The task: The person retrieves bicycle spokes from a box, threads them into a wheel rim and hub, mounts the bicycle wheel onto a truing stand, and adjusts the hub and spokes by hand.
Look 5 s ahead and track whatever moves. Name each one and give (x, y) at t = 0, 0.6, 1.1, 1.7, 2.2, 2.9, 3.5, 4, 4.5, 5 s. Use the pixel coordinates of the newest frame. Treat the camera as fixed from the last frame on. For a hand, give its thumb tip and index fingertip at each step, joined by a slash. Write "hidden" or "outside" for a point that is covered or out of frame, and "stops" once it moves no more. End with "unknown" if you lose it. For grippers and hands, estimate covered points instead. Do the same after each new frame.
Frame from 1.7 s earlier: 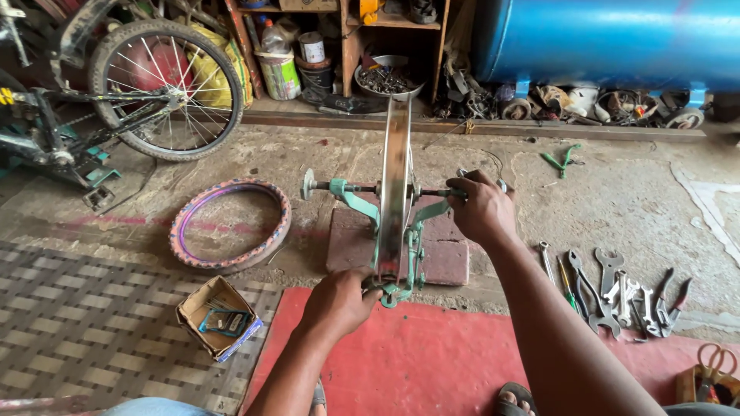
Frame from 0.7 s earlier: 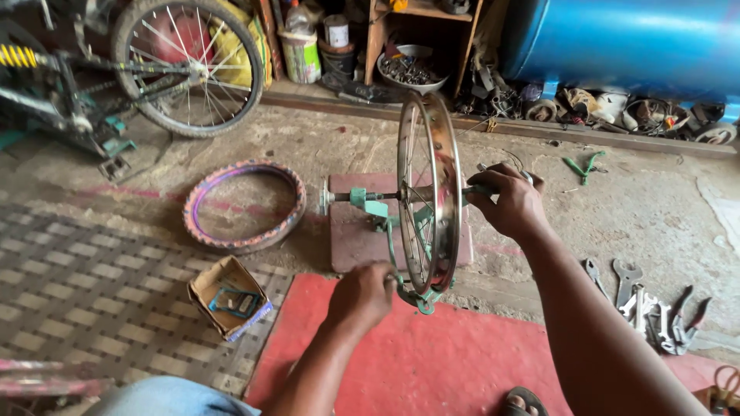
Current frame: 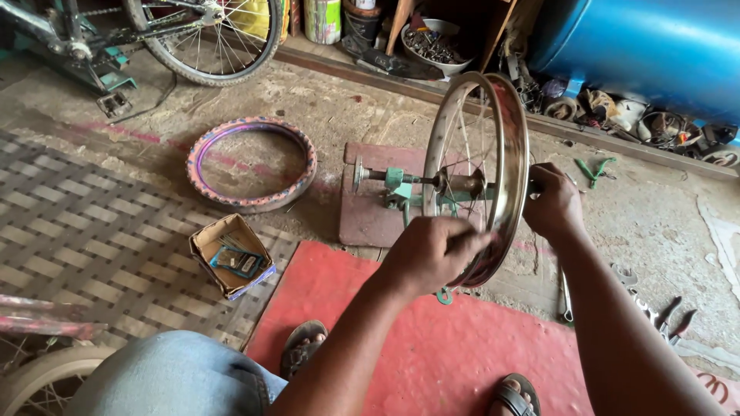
spoked metal bicycle wheel: (474, 181) (472, 182) (472, 182) (475, 177) (495, 149) (471, 142) (474, 139) (491, 140) (500, 140) (505, 138)
green truing stand: (437, 220) (436, 220) (437, 220) (438, 214) (461, 195) (470, 188) stops
small round spoke wrench: hidden hidden hidden (532, 159) (544, 160) (554, 156) stops
left hand: (489, 240)/(480, 251) (410, 280)/(404, 264) (410, 284)/(404, 266) (435, 203)/(426, 209) (457, 156)/(439, 163) (429, 233)/(402, 239) (444, 235)/(417, 224) (458, 211)/(429, 208) (467, 203)/(442, 196) (469, 191)/(444, 187)
right hand: (522, 189)/(519, 178) (515, 188)/(518, 180) (512, 191)/(516, 178) (516, 184)/(516, 173) (511, 177)/(521, 170) (521, 175)/(532, 164) (515, 178)/(533, 159) stops

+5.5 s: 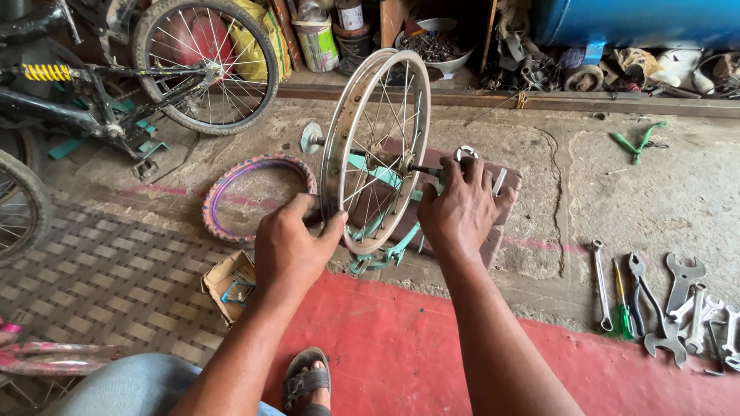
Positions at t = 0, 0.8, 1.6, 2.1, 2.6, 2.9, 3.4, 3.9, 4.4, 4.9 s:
spoked metal bicycle wheel: (376, 155) (377, 157) (370, 157) (365, 159) (360, 158) (358, 156) (358, 157) (366, 157) stops
small round spoke wrench: (466, 154) (466, 156) (460, 155) (411, 225) (385, 214) (386, 216) (387, 221) (386, 236) (372, 228) (376, 222)
left hand: (343, 214)/(326, 211) (350, 243)/(328, 240) (345, 229)/(316, 208) (340, 227)/(316, 212) (338, 228)/(312, 216) (340, 230)/(317, 217) (339, 232)/(319, 223) (346, 230)/(322, 220) stops
right hand: (428, 186)/(446, 161) (427, 190)/(445, 164) (426, 190)/(441, 162) (411, 228)/(411, 207) (383, 224)/(385, 212) (377, 228)/(386, 221) (373, 220)/(374, 211) (392, 234)/(393, 226) (371, 226)/(373, 220) (371, 225)/(374, 219)

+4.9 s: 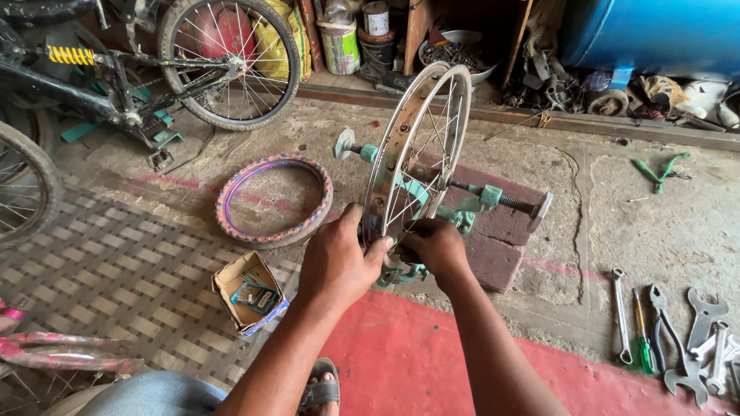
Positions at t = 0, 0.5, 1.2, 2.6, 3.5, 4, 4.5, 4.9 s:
right hand: (404, 236)/(406, 229) (404, 243)/(406, 236) (396, 237)/(406, 230) (403, 237)/(408, 230) (408, 240)/(404, 224) (399, 234)/(405, 228) (391, 248)/(405, 239) (399, 238)/(401, 232)

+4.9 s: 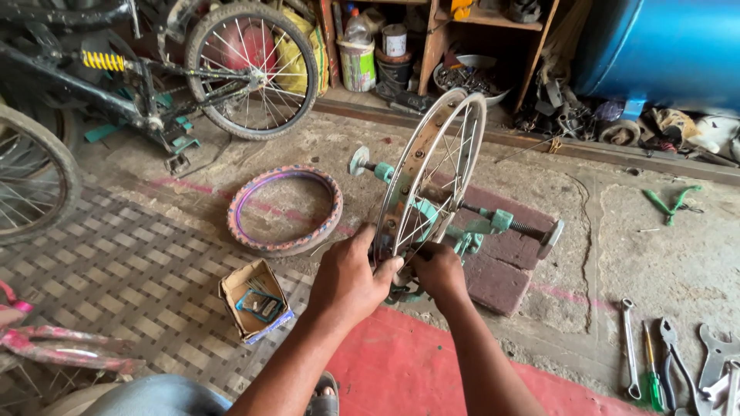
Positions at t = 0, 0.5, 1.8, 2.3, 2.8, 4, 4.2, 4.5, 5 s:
small round spoke wrench: (416, 252) (421, 247) hidden hidden hidden hidden (431, 250) (425, 258) (419, 261)
left hand: (398, 260)/(381, 243) (403, 261)/(385, 246) (403, 237)/(382, 216) (403, 242)/(384, 213) (401, 244)/(382, 213) (402, 248)/(382, 233) (405, 248)/(389, 229) (403, 250)/(387, 239) (403, 249)/(386, 238)
right hand: (411, 254)/(414, 248) (419, 249)/(419, 244) (423, 260)/(424, 250) (415, 262)/(422, 254) (413, 263)/(425, 252) (429, 249)/(435, 239) (430, 261)/(430, 249) (427, 267)/(425, 250) (426, 270)/(428, 254)

